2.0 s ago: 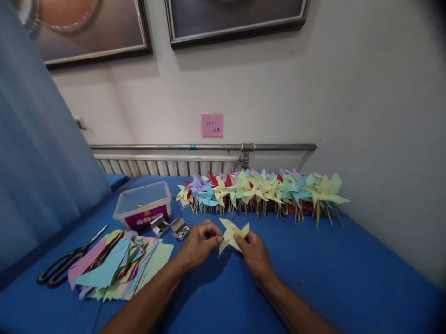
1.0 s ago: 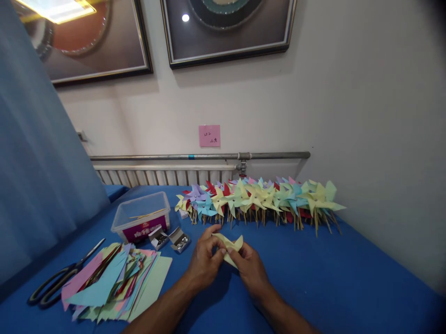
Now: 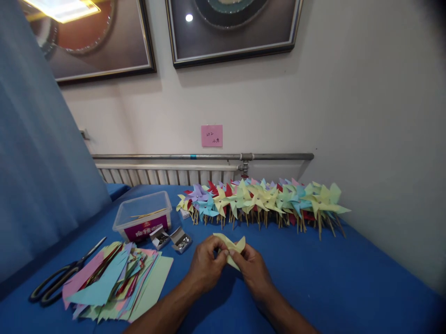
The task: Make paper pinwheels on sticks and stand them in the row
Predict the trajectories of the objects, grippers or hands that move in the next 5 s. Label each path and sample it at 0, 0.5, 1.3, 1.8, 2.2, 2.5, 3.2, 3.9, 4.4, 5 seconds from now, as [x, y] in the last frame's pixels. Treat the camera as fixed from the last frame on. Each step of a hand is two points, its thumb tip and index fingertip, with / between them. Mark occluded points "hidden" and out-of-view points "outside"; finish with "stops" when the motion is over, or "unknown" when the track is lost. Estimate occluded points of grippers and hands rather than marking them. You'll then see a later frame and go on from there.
yellow paper pinwheel: [232, 249] [231, 249] [231, 249] [231, 250] [232, 250] [229, 252] [229, 256] [228, 256] [227, 257] [235, 249]
left hand: [224, 250]/[224, 255] [223, 251]/[224, 255] [224, 252]/[224, 255] [223, 252]/[225, 252] [224, 250]/[224, 247] [227, 248]/[224, 249] [232, 257]/[226, 254] [157, 203]/[156, 205] unknown
right hand: [227, 245]/[225, 243] [228, 247]/[225, 246] [226, 248]/[224, 244] [226, 248]/[224, 246] [227, 247]/[225, 243] [227, 248]/[227, 245] [226, 252]/[230, 253] [227, 252]/[230, 253] [227, 254]/[232, 255] [233, 245]/[235, 246]

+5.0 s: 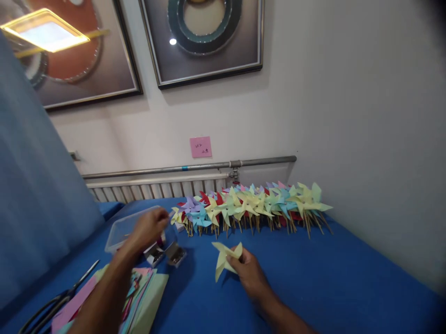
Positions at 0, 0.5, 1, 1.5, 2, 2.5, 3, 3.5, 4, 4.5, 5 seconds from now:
thin wooden stick: hidden [210, 251] [215, 255] [205, 258] [204, 256] [209, 254] [211, 252] [215, 261] [216, 263] hidden hidden
left hand: [165, 222]/[167, 224] [211, 255]/[209, 260] [216, 256]/[215, 262] [210, 249]/[206, 250] [206, 246]/[201, 235] [204, 251]/[209, 243] [203, 252]/[207, 257] [209, 267]/[218, 268] [215, 261]/[217, 271] stops

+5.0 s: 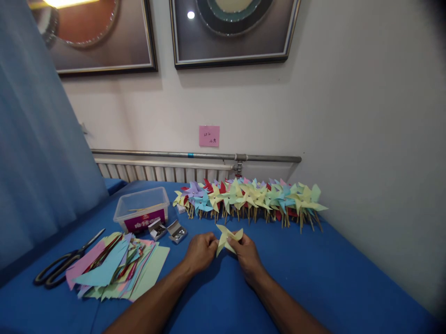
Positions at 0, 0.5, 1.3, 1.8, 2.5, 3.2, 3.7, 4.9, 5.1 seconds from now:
yellow paper pinwheel: [228, 238] [228, 238] [227, 239] [228, 238] [229, 239] [229, 237] [230, 236] [235, 232] [235, 231]
right hand: [225, 235]/[229, 235] [226, 235]/[229, 235] [225, 236]/[229, 235] [225, 236]/[229, 235] [227, 235]/[229, 235] [227, 234]/[231, 234] [228, 235]/[232, 233] [233, 230]/[234, 228] [234, 230]/[235, 227]

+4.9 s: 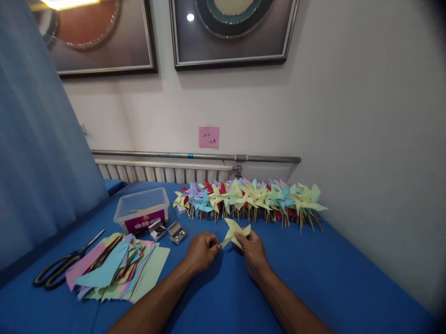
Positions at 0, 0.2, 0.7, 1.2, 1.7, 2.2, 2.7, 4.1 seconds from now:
yellow paper pinwheel: [236, 232] [235, 231] [234, 232] [222, 221] [186, 195] [183, 194] [184, 198] [182, 199]
thin wooden stick: [221, 246] [220, 246] [221, 248] [212, 237] hidden hidden hidden hidden
left hand: [217, 245]/[218, 249] [217, 247]/[219, 250] [216, 249]/[219, 250] [208, 238]/[210, 241] [184, 210]/[184, 210] [185, 208]/[180, 208] [183, 210]/[180, 209] [170, 250]/[175, 251]

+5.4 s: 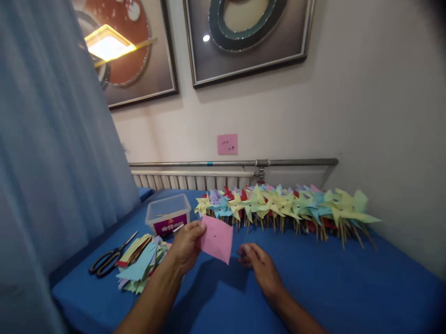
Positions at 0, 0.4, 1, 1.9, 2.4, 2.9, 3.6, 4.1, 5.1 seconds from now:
pink paper square: [217, 238] [243, 247] [247, 248] [249, 252] [251, 252] [252, 252] [247, 253] stops
left hand: [209, 224]/[206, 229] [238, 233]/[232, 240] [242, 240]/[237, 243] [235, 244]/[239, 245] [236, 247]/[245, 247] [237, 249]/[246, 253] [247, 248]/[240, 251] [245, 244]/[237, 249] [249, 247]/[238, 251]

